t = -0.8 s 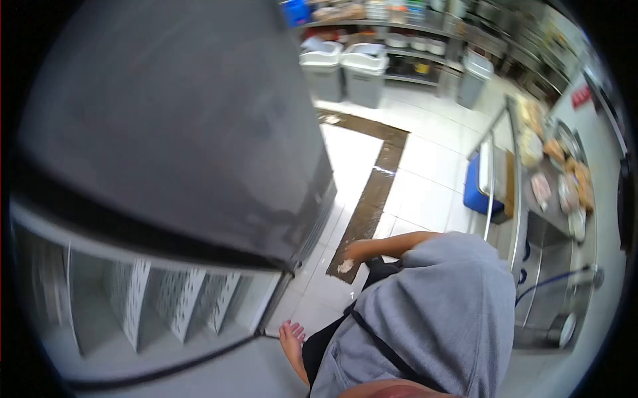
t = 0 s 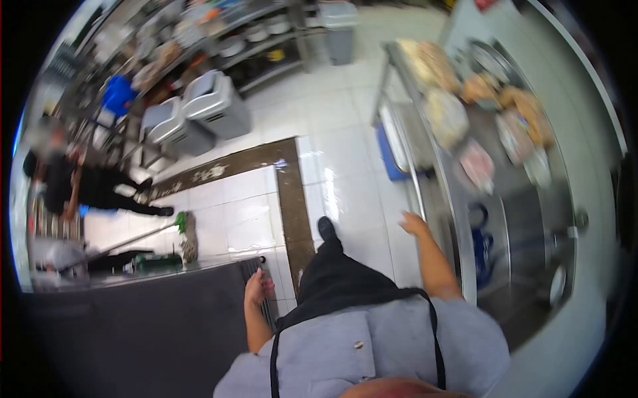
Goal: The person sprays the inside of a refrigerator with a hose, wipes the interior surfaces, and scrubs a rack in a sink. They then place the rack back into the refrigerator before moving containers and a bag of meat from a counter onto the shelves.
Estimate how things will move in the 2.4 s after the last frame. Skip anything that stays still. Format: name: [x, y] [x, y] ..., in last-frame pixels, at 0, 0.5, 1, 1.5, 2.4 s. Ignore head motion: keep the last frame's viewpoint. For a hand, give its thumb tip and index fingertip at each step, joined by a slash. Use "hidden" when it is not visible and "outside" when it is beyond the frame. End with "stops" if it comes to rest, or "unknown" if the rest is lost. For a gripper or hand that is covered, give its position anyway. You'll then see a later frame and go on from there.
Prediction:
left hand: [258, 268]/[265, 272] [260, 104]/[266, 110] [218, 76]/[224, 82] outside/[189, 2] outside
right hand: [399, 225]/[402, 213] [387, 223]/[389, 220] [337, 84]/[339, 80] outside outside

